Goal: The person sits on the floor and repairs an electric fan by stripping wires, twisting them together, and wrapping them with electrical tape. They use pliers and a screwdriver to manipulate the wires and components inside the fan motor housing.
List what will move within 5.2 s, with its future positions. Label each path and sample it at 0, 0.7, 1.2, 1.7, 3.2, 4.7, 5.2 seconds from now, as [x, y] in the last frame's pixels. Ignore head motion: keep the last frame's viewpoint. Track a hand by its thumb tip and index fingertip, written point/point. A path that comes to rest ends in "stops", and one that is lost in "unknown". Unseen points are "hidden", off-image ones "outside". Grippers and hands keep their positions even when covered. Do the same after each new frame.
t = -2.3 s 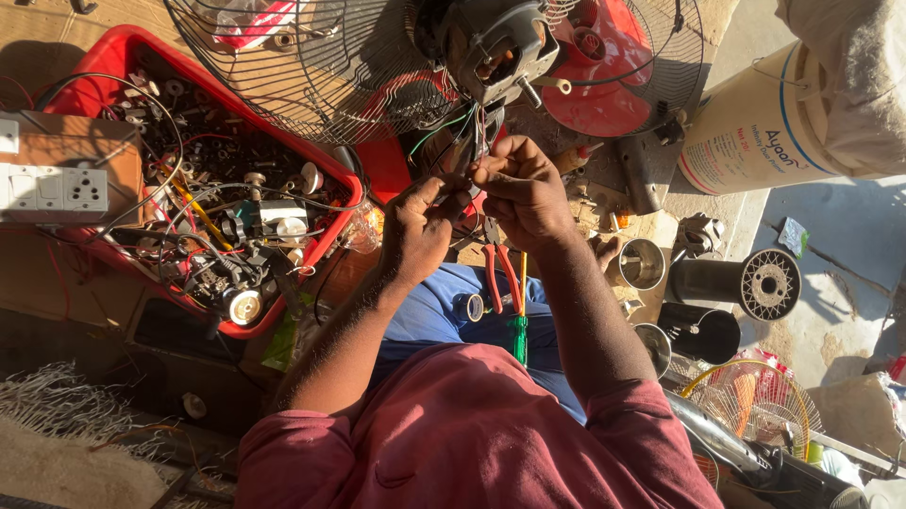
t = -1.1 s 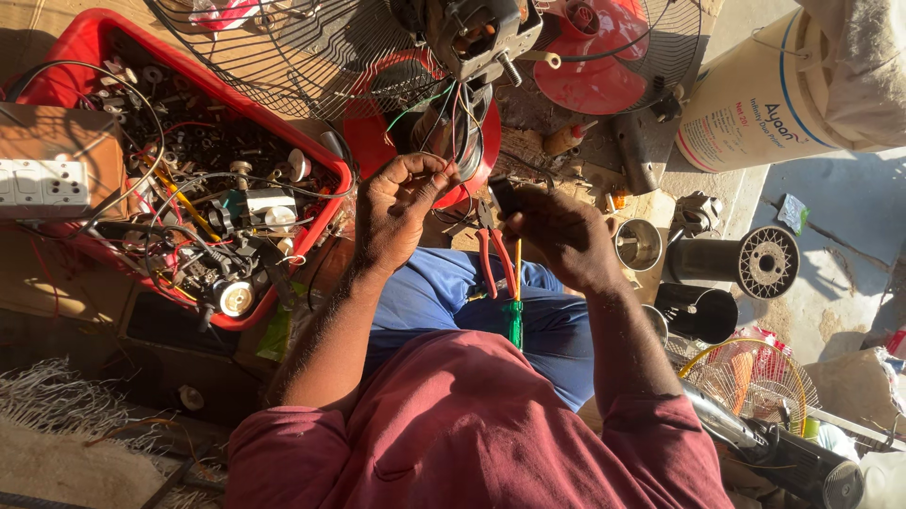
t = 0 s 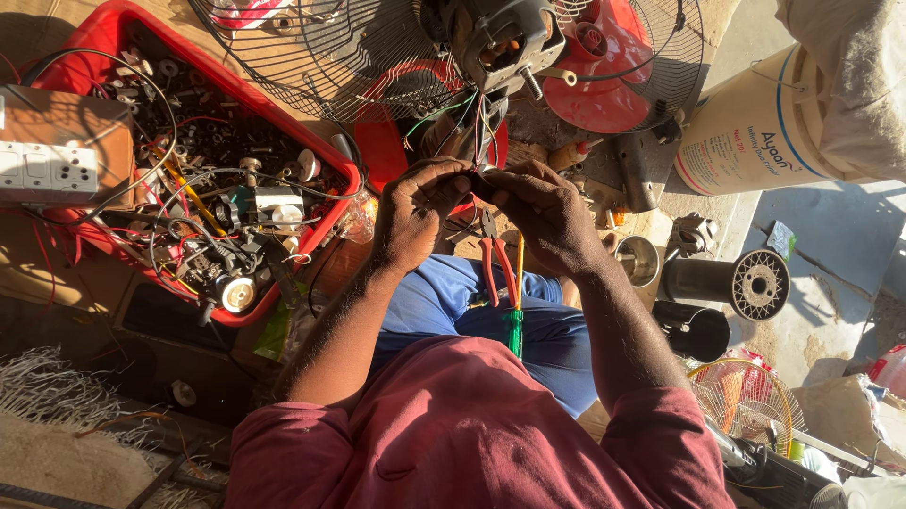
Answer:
black electrical tape roll: [481, 184] [472, 185] [464, 155] [468, 184] [471, 181] [465, 179] [433, 135]
bunch of coloured fan motor wires: [477, 134] [472, 130] [468, 119] [462, 132] [463, 130] [461, 129] [459, 110]
left hand: [460, 186]/[465, 169] [453, 192]/[458, 192] [443, 165]/[448, 155] [441, 186]/[445, 169] [439, 181]/[449, 166] [440, 177]/[442, 160] [426, 147]/[435, 172]
right hand: [497, 199]/[485, 174] [507, 206]/[491, 149] [479, 187]/[474, 146] [475, 206]/[473, 188] [472, 207]/[473, 187] [476, 199]/[474, 188] [468, 159]/[468, 118]

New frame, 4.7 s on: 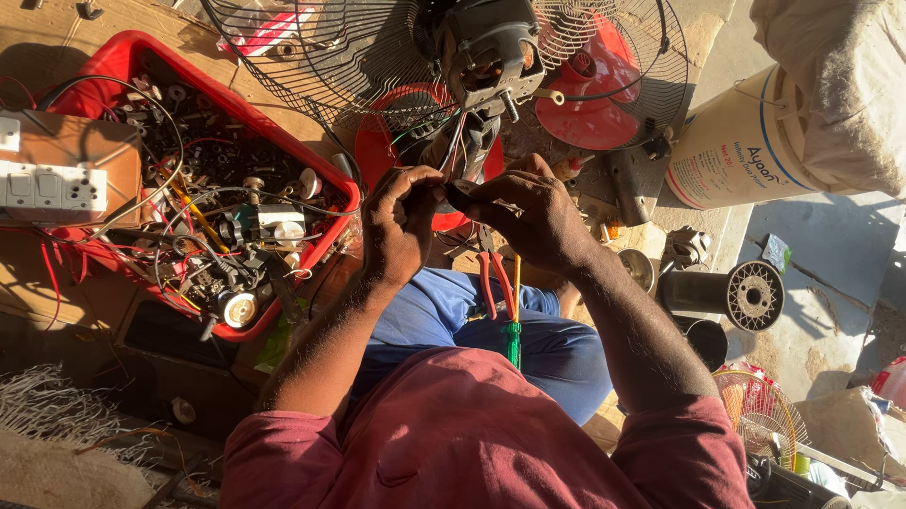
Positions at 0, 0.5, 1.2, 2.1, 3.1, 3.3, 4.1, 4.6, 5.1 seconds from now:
black electrical tape roll: [462, 192] [430, 150] [454, 183] [435, 160] [437, 155] [432, 143] [457, 165] [467, 180] [446, 163]
bunch of coloured fan motor wires: [457, 146] [455, 128] [456, 143] [456, 133] [454, 125] [460, 130] [451, 132] [453, 138] [457, 128]
left hand: [438, 191]/[439, 175] [423, 164]/[432, 188] [419, 188]/[434, 164] [424, 169]/[432, 193] [433, 187]/[435, 187] [414, 153]/[429, 169] [428, 160]/[421, 171] [432, 183]/[444, 168] [424, 149]/[438, 168]
right hand: [473, 212]/[471, 202] [464, 174]/[464, 136] [456, 210]/[452, 191] [466, 183]/[482, 134] [468, 174]/[470, 133] [453, 206]/[452, 164] [454, 196]/[454, 165] [465, 203]/[461, 175] [445, 195]/[450, 159]

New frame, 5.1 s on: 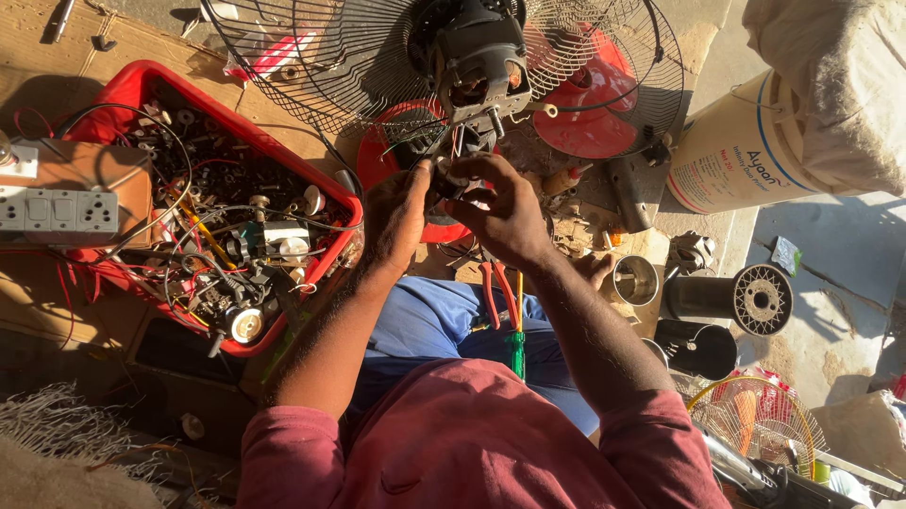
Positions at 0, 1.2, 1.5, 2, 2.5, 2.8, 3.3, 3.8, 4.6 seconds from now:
black electrical tape roll: [446, 175] [436, 160] [454, 185] [472, 184] [430, 159] [445, 179] [474, 184] [472, 173] hidden
left hand: [424, 162]/[439, 180] [416, 156]/[431, 175] [429, 169]/[420, 201] [416, 199]/[426, 186] [435, 186]/[431, 187] [419, 163]/[429, 187] [428, 188]/[431, 179] [427, 190]/[446, 181] [430, 186]/[443, 173]
right hand: [445, 207]/[449, 171] [451, 203]/[457, 161] [450, 205]/[457, 181] [474, 206]/[472, 181] [457, 190]/[449, 151] [445, 198]/[444, 161] [468, 204]/[469, 193] [445, 179]/[437, 174] [442, 205]/[441, 190]

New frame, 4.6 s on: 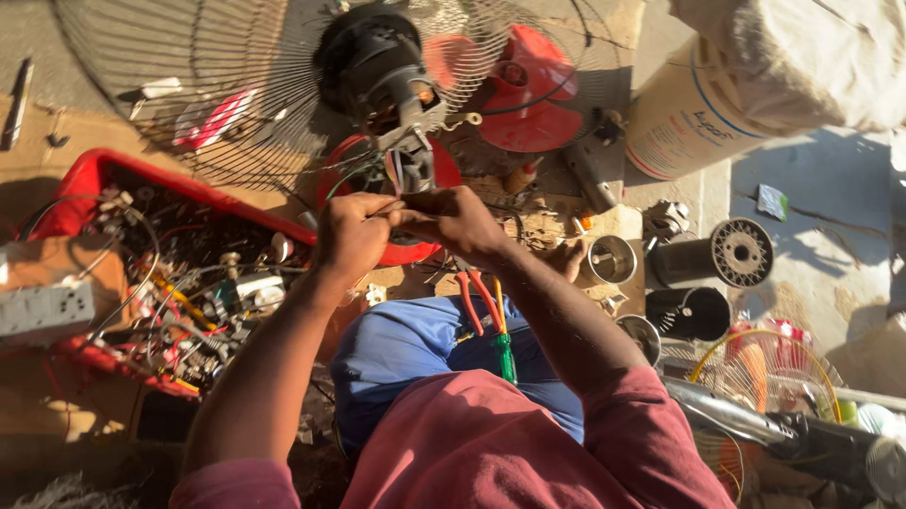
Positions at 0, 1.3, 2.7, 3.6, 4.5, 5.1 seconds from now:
left hand: [391, 209]/[401, 194] [383, 217]/[381, 215] [372, 188]/[387, 190] [371, 212]/[371, 207] [388, 208]/[389, 202] [379, 222]/[393, 223]
right hand: [405, 224]/[404, 210] [429, 340]/[437, 313] [410, 187]/[401, 172] [411, 204]/[410, 194] [418, 201]/[417, 192] [427, 204]/[407, 171]

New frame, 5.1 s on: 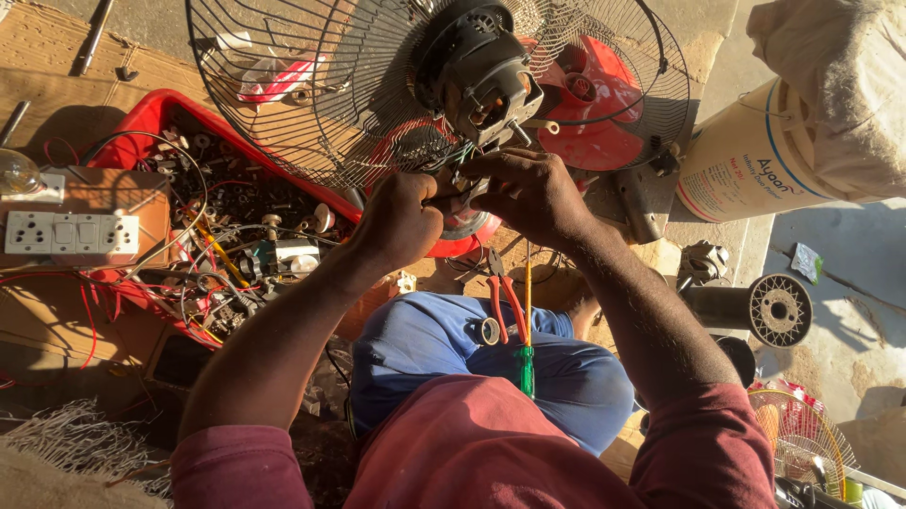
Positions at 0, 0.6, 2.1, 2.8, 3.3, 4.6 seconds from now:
bunch of coloured fan motor wires: [459, 158] [455, 161] [470, 174] [475, 179] stops
left hand: [424, 213]/[438, 217] [448, 203]/[453, 193] [428, 199]/[424, 185] [450, 240]/[459, 232] [459, 242]/[467, 231] [447, 223]/[453, 218]
right hand: [477, 205]/[464, 167] [468, 199]/[462, 189] [505, 217]/[493, 201] [504, 223]/[495, 206] [504, 223]/[495, 206] [515, 242]/[491, 233]

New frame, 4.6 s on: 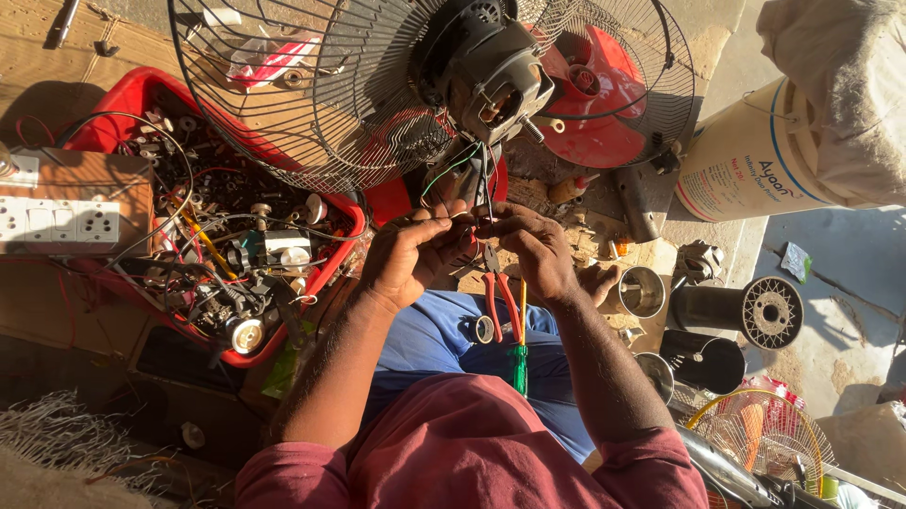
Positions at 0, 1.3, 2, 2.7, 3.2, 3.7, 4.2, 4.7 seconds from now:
bunch of coloured fan motor wires: [478, 177] [463, 168] [460, 170] [464, 169] stops
left hand: [443, 220]/[449, 214] [425, 194]/[417, 194] [423, 217]/[440, 185] [458, 222]/[452, 199] [459, 208]/[461, 199] [469, 222]/[464, 224] [471, 214]/[463, 221] [475, 217]/[471, 213]
right hand: [512, 241]/[487, 231] [475, 192]/[466, 181] [459, 201]/[448, 191] [472, 190]/[459, 191] [491, 213]/[487, 201] [482, 234]/[481, 224] [486, 232]/[483, 224] [490, 219]/[491, 216]

